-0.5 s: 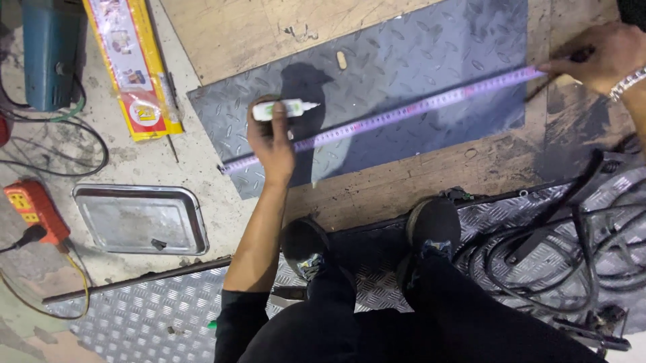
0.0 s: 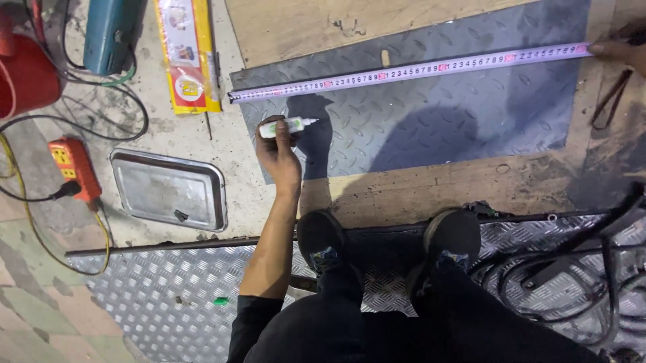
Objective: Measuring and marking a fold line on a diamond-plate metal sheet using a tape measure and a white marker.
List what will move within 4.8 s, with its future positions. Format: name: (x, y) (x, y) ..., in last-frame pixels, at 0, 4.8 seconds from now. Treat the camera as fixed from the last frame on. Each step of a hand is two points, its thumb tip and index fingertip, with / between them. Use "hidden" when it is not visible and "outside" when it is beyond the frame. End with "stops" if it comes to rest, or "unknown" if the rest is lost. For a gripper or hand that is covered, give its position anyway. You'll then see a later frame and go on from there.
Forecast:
white marker pen: (287, 126) (369, 140)
left hand: (280, 124)/(282, 120) (373, 143)/(370, 130)

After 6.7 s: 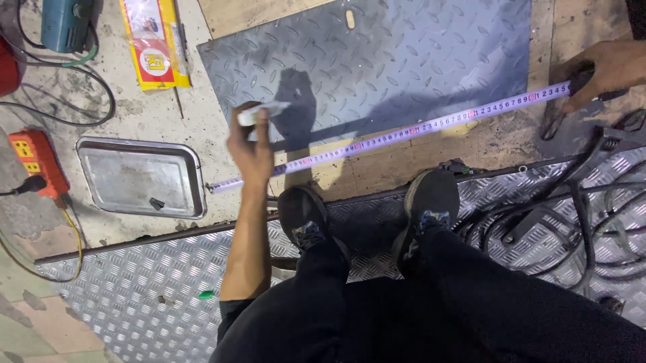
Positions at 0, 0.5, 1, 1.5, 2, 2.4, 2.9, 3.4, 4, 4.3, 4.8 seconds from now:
tape measure: (585, 81) (527, 69) (475, 34) (601, 114) hidden hidden hidden outside stops
white marker pen: (262, 112) (215, 126) (239, 133) (256, 147) (251, 116) (234, 116) (203, 150) (400, 125) (383, 137) (380, 144) (378, 142)
rectangular steel tray: (141, 177) (141, 177) (141, 177) (141, 177) (141, 177) (141, 177) (143, 172) (304, 77) (312, 74) (324, 68) (325, 61)
left hand: (265, 112)/(261, 105) (214, 125)/(211, 117) (235, 134)/(236, 128) (250, 144)/(256, 148) (253, 125)/(249, 125) (198, 155)/(194, 157) (152, 215)/(170, 217) (264, 127)/(275, 130) (274, 121)/(266, 116) (313, 120)/(283, 92) (334, 132)/(293, 83)
right hand: (566, 119)/(568, 86) (499, 62)/(516, 40) (453, 21)/outside (505, 63)/(526, 44) (288, 28)/(294, 11) (241, 135)/(225, 122) (206, 167)/(197, 151) (370, 137)/(383, 134) (365, 160)/(371, 143) stops

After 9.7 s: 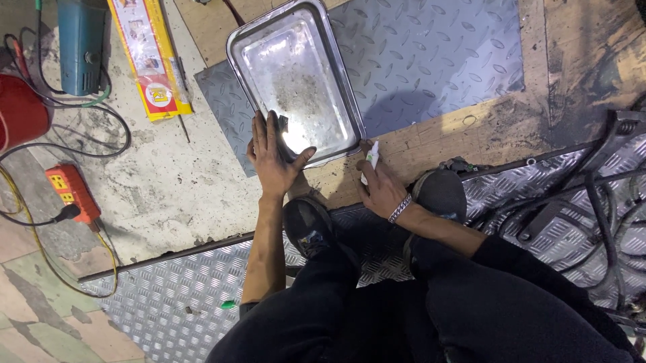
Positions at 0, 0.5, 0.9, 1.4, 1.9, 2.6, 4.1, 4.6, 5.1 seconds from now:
white marker pen: (370, 161) (370, 162) (367, 160) (368, 160) (370, 159) (367, 60) (348, 49) (344, 45) (357, 94)
rectangular steel tray: (296, 84) (295, 85) (284, 87) (287, 82) (290, 84) (278, 87) (273, 82) (273, 83) (274, 89)
left hand: (320, 150)/(272, 112) (319, 151)/(271, 113) (312, 148)/(309, 86) (333, 136)/(316, 83) (336, 134)/(320, 73) (333, 139)/(318, 77) (336, 135)/(321, 72) stops
right hand: (361, 179)/(359, 167) (360, 178)/(358, 167) (360, 178)/(357, 164) (363, 178)/(359, 165) (365, 178)/(362, 164) (362, 57)/(360, 43) (347, 46)/(350, 37) (344, 42)/(346, 33) (357, 89)/(358, 79)

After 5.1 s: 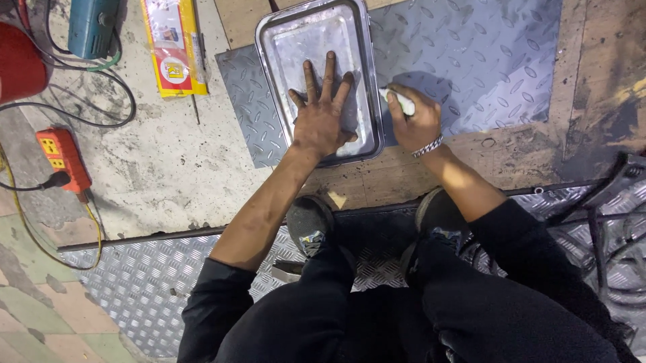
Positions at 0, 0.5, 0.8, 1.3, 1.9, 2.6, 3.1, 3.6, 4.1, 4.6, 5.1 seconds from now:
tape measure: hidden hidden hidden hidden hidden hidden (318, 96) (423, 160) (518, 54) (515, 39) (536, 41)
white marker pen: (399, 101) (401, 154) (406, 152) (343, 165) (351, 188) (340, 188) (348, 170) stops
rectangular steel tray: (319, 81) (320, 85) (315, 84) (286, 101) (217, 153) (189, 183) stops
left hand: (353, 136)/(353, 70) (353, 135)/(353, 71) (354, 127)/(340, 73) (265, 141)/(238, 137) (182, 179)/(196, 186) (211, 82)/(171, 67) (332, 101)/(325, 77) (291, 160)/(291, 148) (231, 116)/(226, 112) stops
right hand: (389, 95)/(391, 85) (393, 147)/(392, 137) (392, 159)/(391, 142) (337, 173)/(328, 157) (344, 189)/(339, 172) (344, 199)/(345, 177) (383, 182)/(400, 148) (400, 180)/(413, 154) (493, 63)/(529, 56) (486, 59)/(529, 44) (486, 67)/(526, 38)

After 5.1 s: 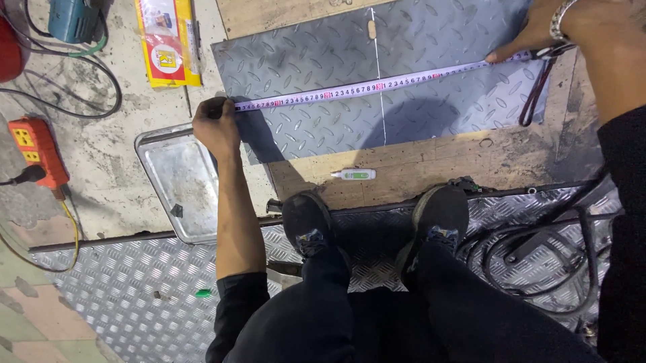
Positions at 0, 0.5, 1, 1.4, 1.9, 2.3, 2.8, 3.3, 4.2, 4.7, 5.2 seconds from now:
tape measure: (545, 46) (542, 41) (535, 47) (516, 64) (517, 87) (525, 86) (523, 91) (513, 90) (510, 90) (516, 95) (540, 94)
white marker pen: (354, 174) (354, 174) (354, 174) (354, 174) (354, 174) (354, 174) (354, 174) (354, 174) (354, 174) (363, 163) (364, 111)
left hand: (229, 104)/(225, 104) (228, 106)/(224, 104) (228, 107)/(223, 106) (231, 130)/(227, 128) (237, 139)/(235, 137) (240, 139)/(236, 136) (242, 141)/(237, 136) (242, 141)/(239, 137) (242, 139)/(236, 135) (354, 166)/(357, 152) (375, 118)/(372, 103)
right hand: (489, 67)/(528, 40) (489, 65)/(528, 37) (488, 77)/(529, 49) (487, 100)/(539, 86) (479, 110)/(531, 100) (485, 106)/(536, 89) (484, 110)/(533, 92) (478, 110)/(529, 99) (477, 111)/(530, 101) (478, 115)/(525, 102) (484, 115)/(522, 93)

